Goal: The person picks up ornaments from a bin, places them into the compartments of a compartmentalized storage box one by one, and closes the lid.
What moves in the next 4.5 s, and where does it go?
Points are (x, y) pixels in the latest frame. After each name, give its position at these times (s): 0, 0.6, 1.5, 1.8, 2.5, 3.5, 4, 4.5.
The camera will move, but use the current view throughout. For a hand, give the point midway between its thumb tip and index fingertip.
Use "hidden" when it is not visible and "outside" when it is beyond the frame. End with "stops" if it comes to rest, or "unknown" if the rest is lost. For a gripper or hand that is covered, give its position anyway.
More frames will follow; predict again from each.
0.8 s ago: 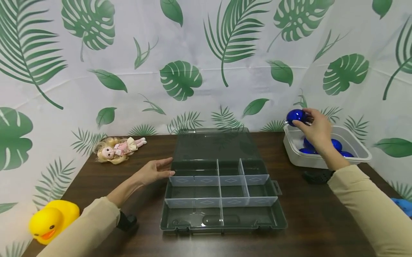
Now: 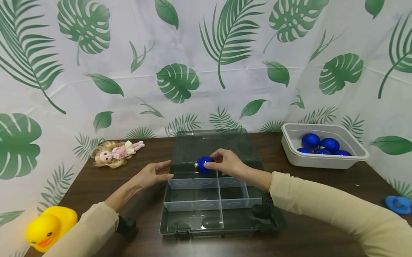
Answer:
shiny blue ball ornament: (205, 166) (198, 174) stops
matte blue ball ornament: (304, 151) (304, 151) (300, 149) (300, 144) (236, 155) (229, 172) stops
shiny blue ball ornament: (322, 152) (322, 152) (322, 152) (322, 152) (322, 152) (322, 152) (322, 152) (312, 151)
right hand: (211, 162) (222, 157) (300, 149) (300, 139) (242, 148) (292, 133) (310, 139) (310, 151)

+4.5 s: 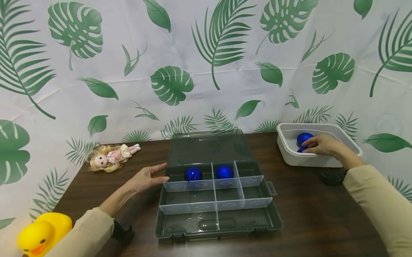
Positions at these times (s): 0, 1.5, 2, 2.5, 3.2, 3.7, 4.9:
shiny blue ball ornament: (305, 149) (248, 167) (249, 171) stops
glittery blue ball ornament: (305, 139) (305, 139) (305, 139) (306, 141) (300, 144) (292, 131) (199, 188)
right hand: (305, 149) (251, 163) (276, 135) (306, 131) (303, 138) (293, 126) (200, 183)

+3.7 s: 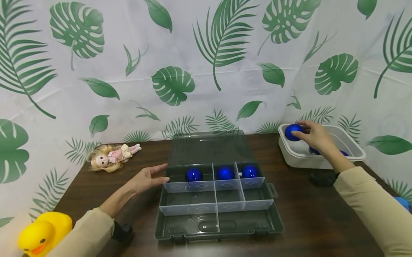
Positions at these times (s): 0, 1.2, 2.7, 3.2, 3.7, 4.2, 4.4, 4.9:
glittery blue ball ornament: (294, 133) (200, 190) (204, 196) stops
glittery blue ball ornament: (314, 150) (314, 150) (314, 150) (312, 154) (299, 134) (256, 151) (247, 165) (234, 187)
right hand: (295, 128) (200, 185) (305, 144) (308, 149) (300, 126) (261, 141) (252, 153) (235, 177)

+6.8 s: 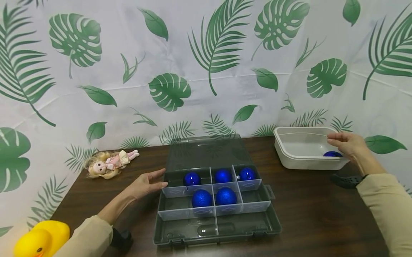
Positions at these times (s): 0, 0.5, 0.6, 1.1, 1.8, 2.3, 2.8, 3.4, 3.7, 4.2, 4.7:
shiny blue ball ornament: (332, 154) (332, 154) (332, 154) (320, 155) (312, 153) (300, 138) (270, 154) (250, 187) (247, 191) (241, 187) (241, 187)
left hand: (168, 176) (168, 176) (168, 176) (168, 177) (168, 176) (168, 176) (168, 176) (168, 176) (168, 176) (168, 175) (166, 157)

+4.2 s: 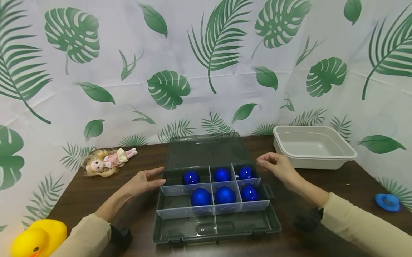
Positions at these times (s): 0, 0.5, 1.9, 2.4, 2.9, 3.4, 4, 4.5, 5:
translucent gray compartment box with hinged lid: (213, 195) (213, 195) (211, 180) (211, 186) (213, 176) (213, 162) stops
left hand: (166, 174) (165, 156) (163, 140) (156, 163) (166, 171) (173, 161) (210, 159) (244, 167) (243, 168)
right hand: (259, 163) (251, 148) (253, 138) (263, 153) (262, 163) (256, 152) (256, 153) (257, 154) (265, 182)

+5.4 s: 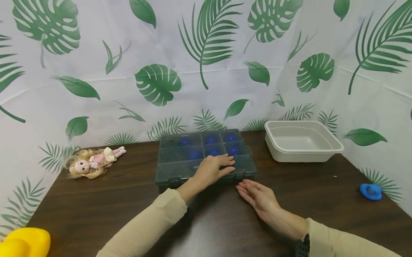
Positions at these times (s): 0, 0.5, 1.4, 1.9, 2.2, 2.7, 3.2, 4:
left hand: (237, 165) (237, 165) (236, 165) (233, 162) (192, 163) (168, 168) stops
right hand: (247, 181) (247, 182) (242, 176) (240, 177) (222, 190) (186, 191) (182, 189) (182, 191)

